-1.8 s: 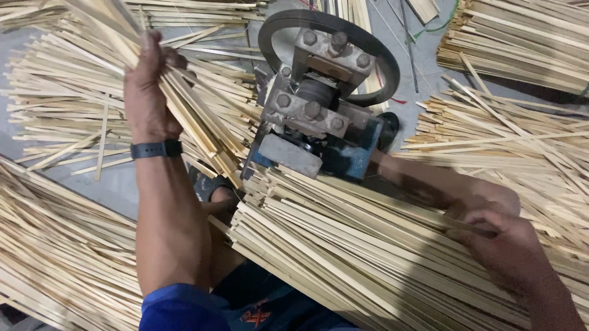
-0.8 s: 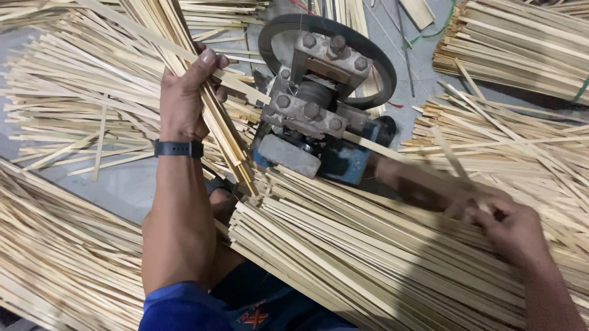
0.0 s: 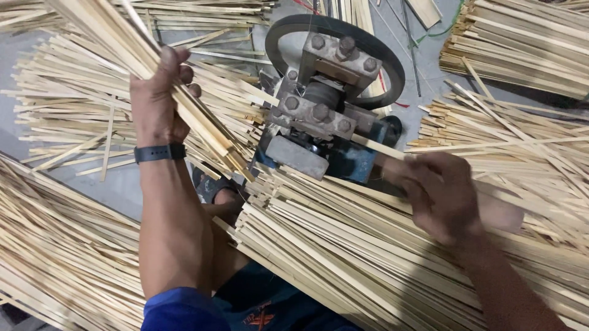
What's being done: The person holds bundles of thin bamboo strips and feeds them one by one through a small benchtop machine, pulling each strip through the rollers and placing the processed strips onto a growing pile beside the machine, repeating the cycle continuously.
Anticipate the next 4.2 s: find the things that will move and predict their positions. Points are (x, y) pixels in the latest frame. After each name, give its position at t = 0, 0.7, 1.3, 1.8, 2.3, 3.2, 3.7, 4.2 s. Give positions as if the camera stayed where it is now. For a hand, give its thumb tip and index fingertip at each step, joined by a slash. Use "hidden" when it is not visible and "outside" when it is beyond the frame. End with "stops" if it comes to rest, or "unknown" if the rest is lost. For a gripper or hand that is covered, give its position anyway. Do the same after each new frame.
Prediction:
bundle of bamboo strips: (161, 78) (191, 80) (189, 82) (188, 79) (84, 93) (125, 76) (168, 80) (192, 83)
thin bamboo strip: (396, 154) (194, 57) hidden hidden hidden hidden hidden hidden
thin bamboo strip: hidden (446, 176) (258, 93) hidden hidden hidden hidden hidden
thin bamboo strip: hidden hidden hidden hidden hidden (452, 203) (428, 165) (254, 95)
left hand: (165, 47)/(168, 52) (194, 45)/(200, 49) (200, 53)/(200, 52) (197, 51)/(195, 52) (38, 72)/(65, 82) (121, 45)/(136, 59) (184, 63)/(178, 52) (214, 60)/(203, 49)
right hand: (404, 182)/(409, 162) (489, 196)/(483, 188) (425, 212)/(430, 198) (503, 199)/(498, 190) (436, 225)/(443, 219) (488, 227)/(488, 222) (487, 193)/(482, 189) (432, 217)/(438, 214)

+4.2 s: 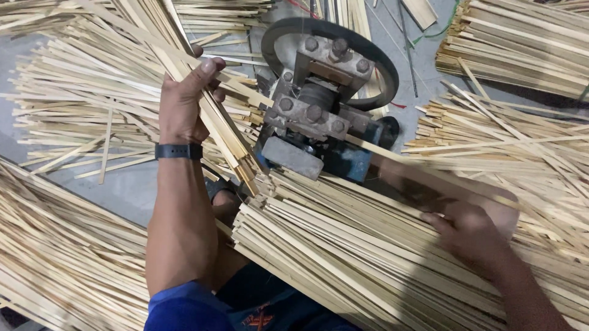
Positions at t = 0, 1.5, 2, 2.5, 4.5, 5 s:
bundle of bamboo strips: (191, 85) (183, 79) (140, 75) (166, 84) (188, 84) (187, 70)
left hand: (213, 62)/(202, 51) (191, 53)/(187, 45) (130, 40)/(146, 42) (174, 54)/(168, 47) (209, 82)/(207, 65) (205, 67)/(206, 56)
right hand: (432, 216)/(438, 213) (443, 221)/(444, 220) (507, 205)/(502, 205) (436, 224)/(445, 226) unknown

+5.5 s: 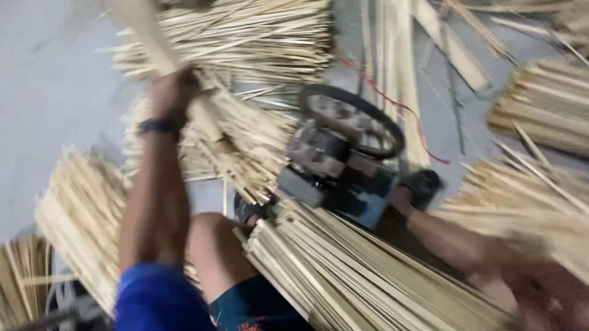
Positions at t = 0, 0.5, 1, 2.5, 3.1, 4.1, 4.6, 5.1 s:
bundle of bamboo strips: (179, 78) outside outside hidden hidden hidden hidden hidden
small bundle of bamboo strips: hidden hidden hidden (236, 116) (224, 115) (236, 122) (221, 115) (217, 124)
left hand: (194, 67)/(202, 77) (425, 252)/(428, 205) (406, 267)/(412, 220) (244, 112)/(249, 115) (223, 108)/(231, 106) (226, 110)/(245, 115) (211, 106)/(230, 110) (217, 107)/(237, 113)

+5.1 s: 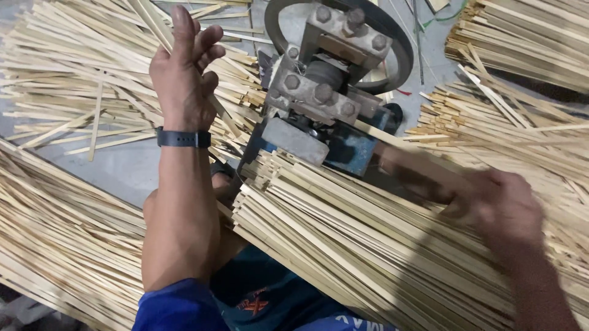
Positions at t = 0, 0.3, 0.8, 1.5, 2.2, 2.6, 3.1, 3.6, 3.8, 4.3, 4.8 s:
small bundle of bamboo strips: (173, 46) (191, 49) (186, 44) (197, 52) (142, 44) (194, 50) (194, 44) (203, 38) (216, 21) (99, 66) (197, 46)
left hand: (174, 15)/(198, 29) (183, 20)/(209, 33) (169, 11)/(198, 22) (185, 14)/(214, 30) (110, 11)/(150, 23) (185, 8)/(208, 25) (184, 10)/(206, 23) outside/(209, 9) outside (77, 39)/(107, 45) (193, 10)/(212, 21)
right hand: (484, 194)/(482, 177) (422, 231)/(424, 212) (513, 190)/(508, 191) (429, 215)/(435, 209) (475, 200)/(475, 181) (430, 213)/(433, 210) (442, 229)/(445, 222) (509, 205)/(507, 205) (512, 191)/(508, 191) (424, 162)/(424, 148) (451, 206)/(456, 200)

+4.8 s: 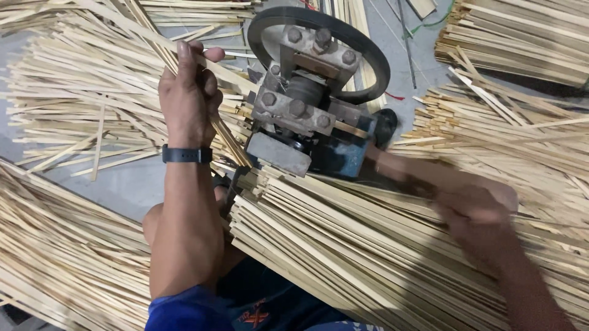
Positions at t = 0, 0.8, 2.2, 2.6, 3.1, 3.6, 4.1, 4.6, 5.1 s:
small bundle of bamboo strips: (184, 74) (172, 77) (162, 73) (179, 75) (180, 77) (148, 71) (183, 77) (166, 75) (75, 94)
left hand: (178, 42)/(197, 50) (177, 42)/(191, 56) (133, 39)/(165, 44) (189, 47)/(200, 63) (182, 44)/(201, 60) (125, 36)/(159, 46) (175, 33)/(194, 51) (156, 32)/(175, 41) (11, 59)/(47, 52)
right hand: (443, 211)/(448, 205) (415, 198)/(415, 188) (484, 243)/(484, 236) (471, 196)/(469, 181) (435, 227)/(435, 217) (459, 188)/(454, 174) (422, 232)/(422, 222) (484, 198)/(481, 194) (427, 206)/(432, 196)

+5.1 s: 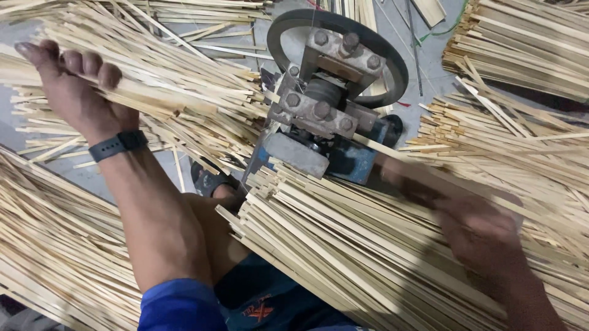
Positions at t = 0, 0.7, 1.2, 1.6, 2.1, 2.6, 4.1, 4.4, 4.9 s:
small bundle of bamboo strips: (92, 85) (193, 68) (187, 57) (112, 63) (178, 79) (182, 63) (190, 62) (156, 56) (178, 84)
left hand: (33, 46)/(67, 41) (190, 26)/(201, 38) (172, 16)/(188, 29) (81, 34)/(108, 40) (164, 36)/(188, 53) (154, 27)/(178, 41) (180, 19)/(195, 36) (137, 31)/(159, 43) (167, 39)/(185, 56)
right hand: (438, 212)/(442, 203) (434, 237)/(442, 232) (485, 198)/(484, 189) (409, 177)/(409, 157) (418, 222)/(419, 210) (512, 219)/(505, 226) (522, 224)/(520, 219) (489, 213)/(490, 212) (416, 218)/(414, 212)

